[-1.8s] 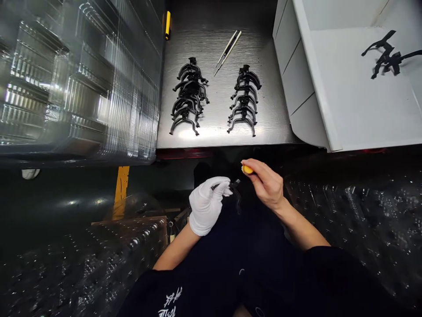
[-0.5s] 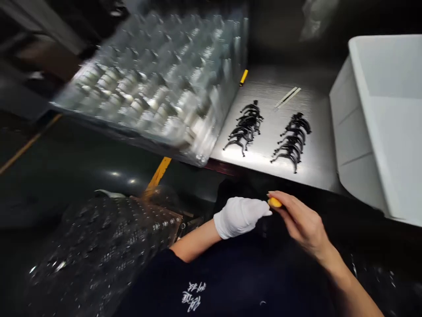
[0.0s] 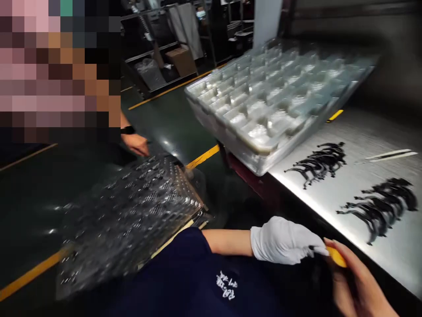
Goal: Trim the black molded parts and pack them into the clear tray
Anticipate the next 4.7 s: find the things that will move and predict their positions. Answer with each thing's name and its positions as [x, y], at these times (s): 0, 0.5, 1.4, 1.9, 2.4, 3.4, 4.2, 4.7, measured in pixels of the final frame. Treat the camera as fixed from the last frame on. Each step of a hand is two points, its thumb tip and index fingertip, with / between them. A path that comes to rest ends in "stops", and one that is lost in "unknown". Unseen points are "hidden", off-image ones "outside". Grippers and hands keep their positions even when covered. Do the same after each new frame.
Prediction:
yellow-handled trimming tool: [336, 256] [343, 257] [357, 260] [374, 255] [355, 262] outside outside outside
black curved molded part: [311, 253] [301, 248] [317, 252] [307, 235] [314, 251] [309, 244] [305, 249] [312, 253]
left hand: [313, 252]/[320, 254] [305, 229]/[302, 230] [306, 239]/[313, 239] [308, 222]/[304, 226] [309, 233]/[308, 232] [305, 231]/[305, 228] [301, 246]/[318, 242] [310, 250]/[309, 248]

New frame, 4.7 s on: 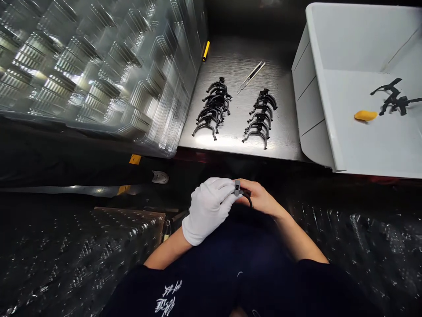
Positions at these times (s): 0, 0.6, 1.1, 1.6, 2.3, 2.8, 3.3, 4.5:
black curved molded part: [240, 190] [239, 180] [238, 167] [232, 173] [222, 176] [214, 174] [202, 168] [216, 165]
left hand: [236, 191]/[237, 189] [236, 186]/[240, 188] [241, 170]/[237, 174] [238, 181]/[235, 182] [230, 189]/[234, 194] [218, 198]/[229, 186] [213, 183]/[222, 181] [230, 172]/[236, 171]
right hand: [231, 200]/[231, 194] [245, 187]/[244, 194] [269, 134]/[268, 139] [240, 178]/[240, 178] unknown

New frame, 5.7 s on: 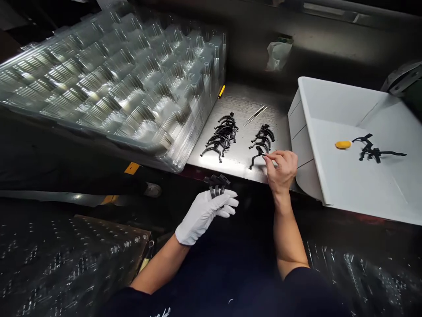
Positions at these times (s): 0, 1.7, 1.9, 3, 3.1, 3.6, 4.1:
bunch of black molded parts: [217, 184] [221, 191] [213, 198] [225, 186] [228, 187] [218, 203] [194, 242]
left hand: [232, 193]/[235, 194] [232, 207]/[243, 200] [224, 203]/[235, 206] [237, 191]/[239, 190] [241, 197]/[243, 193] [241, 209]/[240, 211] [227, 236]/[228, 235]

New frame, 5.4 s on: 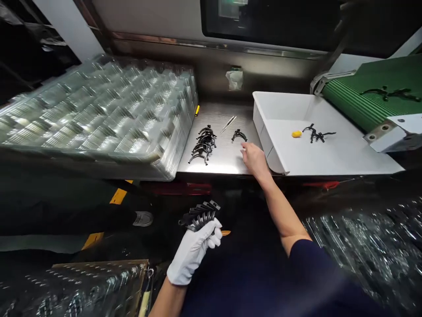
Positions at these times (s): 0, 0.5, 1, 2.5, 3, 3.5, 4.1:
orange air blow gun: hidden hidden hidden hidden hidden [308, 200] [224, 210]
bunch of black molded parts: [200, 215] [182, 222] [181, 219] [186, 221] [192, 222] stops
black curved molded part: [239, 137] [227, 161] [212, 193] [236, 149] stops
left hand: [214, 221]/[217, 226] [198, 228]/[207, 228] [197, 221]/[208, 215] [206, 230]/[206, 235] [205, 224]/[206, 222] [206, 223]/[208, 227] [197, 226]/[195, 234]

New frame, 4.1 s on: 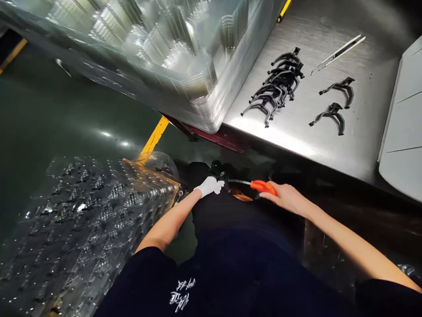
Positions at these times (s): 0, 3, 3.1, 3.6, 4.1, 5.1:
orange air blow gun: [261, 187] [266, 186] [269, 176] [272, 183] [266, 187] [273, 184]
left hand: [225, 182]/[221, 188] [230, 174]/[232, 177] [232, 177]/[232, 181] [228, 189]/[227, 191] [228, 189]/[226, 187] [228, 190]/[228, 192]
right hand: [262, 191]/[269, 192] [264, 191]/[262, 187] [264, 189]/[263, 184] [268, 189]/[269, 184] [264, 196]/[269, 195] [270, 189]/[270, 188]

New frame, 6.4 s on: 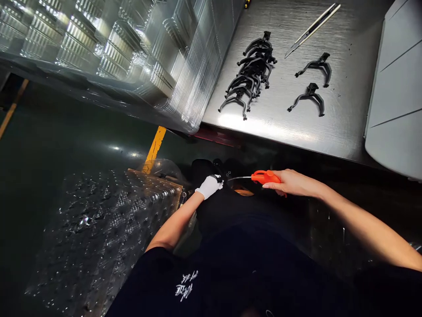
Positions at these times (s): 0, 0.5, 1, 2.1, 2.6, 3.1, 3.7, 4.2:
orange air blow gun: [265, 178] [278, 177] [318, 175] hidden outside outside hidden hidden
bunch of black molded parts: [220, 176] [225, 178] [231, 172] [334, 225] [341, 219] [302, 201] [287, 211] [280, 216]
left hand: [227, 180]/[223, 183] [228, 182]/[225, 182] [239, 176]/[235, 179] [365, 246]/[335, 231] [374, 255]/[350, 237] [321, 226]/[313, 221] [287, 216]/[290, 214] unknown
right hand: [263, 184]/[264, 182] [267, 184]/[266, 182] [281, 178]/[283, 179] unknown

